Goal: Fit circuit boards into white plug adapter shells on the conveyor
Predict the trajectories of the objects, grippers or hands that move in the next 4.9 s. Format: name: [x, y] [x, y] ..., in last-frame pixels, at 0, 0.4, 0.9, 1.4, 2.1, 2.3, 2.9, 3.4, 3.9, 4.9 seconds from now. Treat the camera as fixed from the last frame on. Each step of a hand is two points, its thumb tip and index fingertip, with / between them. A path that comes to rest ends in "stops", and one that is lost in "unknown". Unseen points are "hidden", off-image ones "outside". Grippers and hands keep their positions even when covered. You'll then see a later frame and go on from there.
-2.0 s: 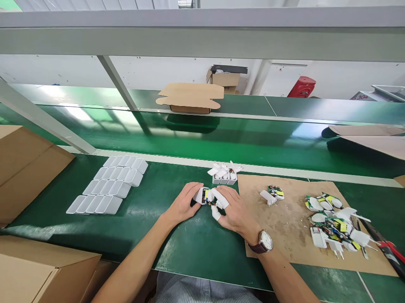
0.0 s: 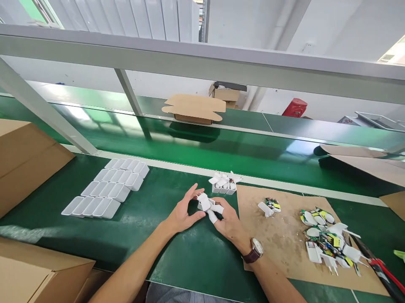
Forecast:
white adapter shell: [206, 205] [205, 205] [207, 206] [204, 204] [207, 209] [206, 204] [208, 182] stops
white adapter shell: [135, 182] [135, 182] [135, 182] [135, 182] [135, 182] [135, 182] [135, 182] [128, 179] [204, 207] [208, 208]
circuit board with white plug cap: [270, 206] [270, 206] [270, 206] [270, 206] [270, 206] [270, 206] [270, 206] [270, 206] [269, 205] [244, 213]
left hand: [204, 212]/[196, 183] [199, 203]/[200, 194] [199, 202]/[200, 193] [204, 209]/[200, 189] [212, 220]/[204, 195] [206, 212]/[204, 191] [208, 187]/[204, 168] [140, 181]/[137, 178] [198, 205]/[201, 210] [206, 220]/[208, 205]
right hand: [211, 209]/[205, 204] [210, 212]/[203, 201] [210, 210]/[206, 201] [207, 211]/[202, 200] [211, 203]/[201, 203] [209, 207]/[207, 195] [230, 192]/[235, 179] [226, 203]/[229, 187] [269, 199]/[266, 193] [252, 221]/[239, 207]

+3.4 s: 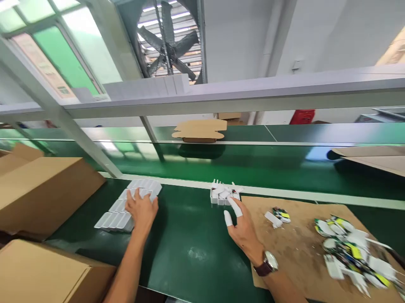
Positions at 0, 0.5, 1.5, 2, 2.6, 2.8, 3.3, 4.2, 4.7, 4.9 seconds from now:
white adapter shell: [145, 195] [209, 218] [213, 221] [210, 217] [207, 214] [204, 212] [207, 213] stops
circuit board with white plug cap: [278, 217] [275, 215] [250, 224] [231, 225] [216, 208] [220, 209] [216, 212] [212, 213] stops
left hand: [154, 196]/[152, 194] [202, 216]/[206, 221] [212, 231]/[213, 217] [210, 227]/[210, 205] [206, 224]/[206, 199] [209, 223]/[204, 199] [208, 218]/[208, 201] [208, 217]/[211, 202] stops
right hand: [228, 212]/[228, 196] [274, 208]/[272, 203] [259, 233]/[244, 218] [238, 236]/[227, 216] [222, 216]/[216, 199] [226, 216]/[221, 199] [221, 220]/[216, 203] stops

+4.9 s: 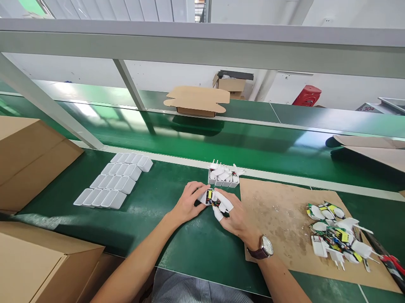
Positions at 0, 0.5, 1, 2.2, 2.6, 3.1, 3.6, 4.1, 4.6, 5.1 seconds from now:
white adapter shell: [203, 197] [208, 202] [206, 198] [209, 198] [209, 198] [213, 204] [200, 194] [205, 175] stops
white adapter shell: [146, 164] [146, 164] [146, 164] [146, 164] [146, 164] [146, 164] [146, 164] [146, 164] [150, 162] [172, 173]
circuit board with white plug cap: [211, 198] [212, 205] [202, 195] [203, 199] [203, 198] [202, 195] [202, 192] hidden hidden hidden
left hand: [207, 200]/[211, 185] [209, 207]/[214, 189] [209, 203]/[205, 179] [206, 200]/[205, 183] [209, 205]/[201, 178] [214, 209]/[208, 191] [202, 196]/[202, 184] [205, 181]/[204, 165] [150, 165]/[152, 166] [173, 167]/[173, 163]
right hand: [218, 204]/[215, 188] [218, 205]/[213, 192] [216, 203]/[211, 192] [212, 204]/[206, 195] [212, 203]/[207, 194] [217, 199]/[205, 199] [227, 196]/[222, 189] [235, 187]/[237, 173] [242, 187]/[239, 172] [315, 196]/[316, 180]

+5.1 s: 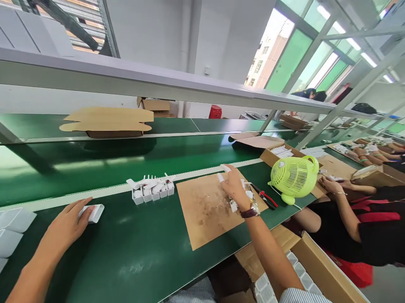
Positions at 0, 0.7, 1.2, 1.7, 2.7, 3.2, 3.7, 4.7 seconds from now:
white adapter shell: [94, 213] [106, 215] [126, 227] [128, 230] [134, 221] stops
circuit board with white plug cap: hidden [241, 173] [180, 214] [161, 227] [144, 215] stops
left hand: [92, 204]/[92, 200] [111, 204]/[114, 202] [128, 217]/[134, 215] [141, 238]/[136, 208] [139, 225]/[133, 201] [140, 225]/[135, 202] stops
right hand: [221, 175]/[219, 165] [237, 170]/[240, 174] [180, 204]/[179, 211] [172, 227]/[154, 218] [153, 221]/[145, 204] stops

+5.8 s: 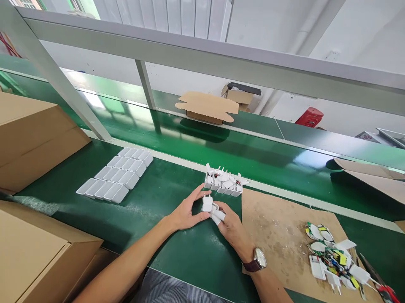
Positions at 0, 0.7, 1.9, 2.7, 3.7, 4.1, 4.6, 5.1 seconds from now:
white adapter shell: [210, 209] [210, 206] [207, 206] [212, 209] [201, 180] [201, 179] [195, 177] [193, 172]
left hand: [208, 213]/[204, 183] [209, 214]/[207, 188] [202, 204]/[206, 191] [212, 221]/[209, 196] [201, 186]/[197, 171] [206, 185]/[201, 169] [196, 178]/[194, 170] [208, 189]/[205, 176]
right hand: [216, 213]/[211, 201] [216, 213]/[210, 201] [210, 214]/[203, 204] [217, 204]/[207, 202] [233, 203]/[232, 192] [233, 194]/[236, 184] stops

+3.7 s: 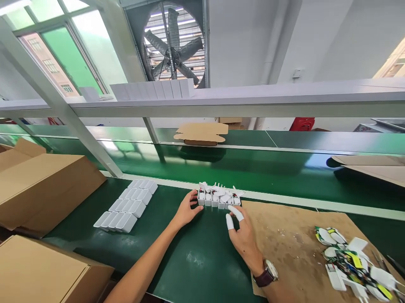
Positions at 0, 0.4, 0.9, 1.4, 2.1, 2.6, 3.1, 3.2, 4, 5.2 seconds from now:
white adapter shell: [215, 200] [215, 200] [215, 200] [215, 200] [228, 173] [219, 170] stops
white adapter shell: [208, 199] [208, 199] [208, 199] [208, 199] [222, 171] [214, 169] stops
white adapter shell: [201, 199] [201, 198] [196, 196] [191, 192] [191, 192] [191, 192] [205, 196] [211, 198] [211, 208] [207, 209]
circuit board with white plug cap: hidden hidden hidden hidden hidden hidden [377, 293] [376, 288] [274, 234] [220, 215]
row of assembled white adapters: [221, 198] [222, 199] [222, 199] [222, 198] [233, 171] [224, 169] stops
left hand: [203, 205]/[197, 190] [207, 203]/[201, 189] [197, 198]/[195, 190] [209, 207]/[205, 194] [228, 178]/[218, 166] [201, 182]/[197, 173] [212, 200]/[208, 189] [215, 202]/[211, 190] [213, 217]/[212, 200] [211, 219]/[207, 198]
right hand: [230, 216]/[228, 205] [233, 208]/[235, 198] [234, 209]/[235, 197] [233, 210]/[235, 198] [240, 180]/[242, 169] [254, 186]/[257, 177] [376, 289]/[349, 261] [384, 298]/[349, 258] [270, 237]/[266, 216] [227, 223]/[221, 205]

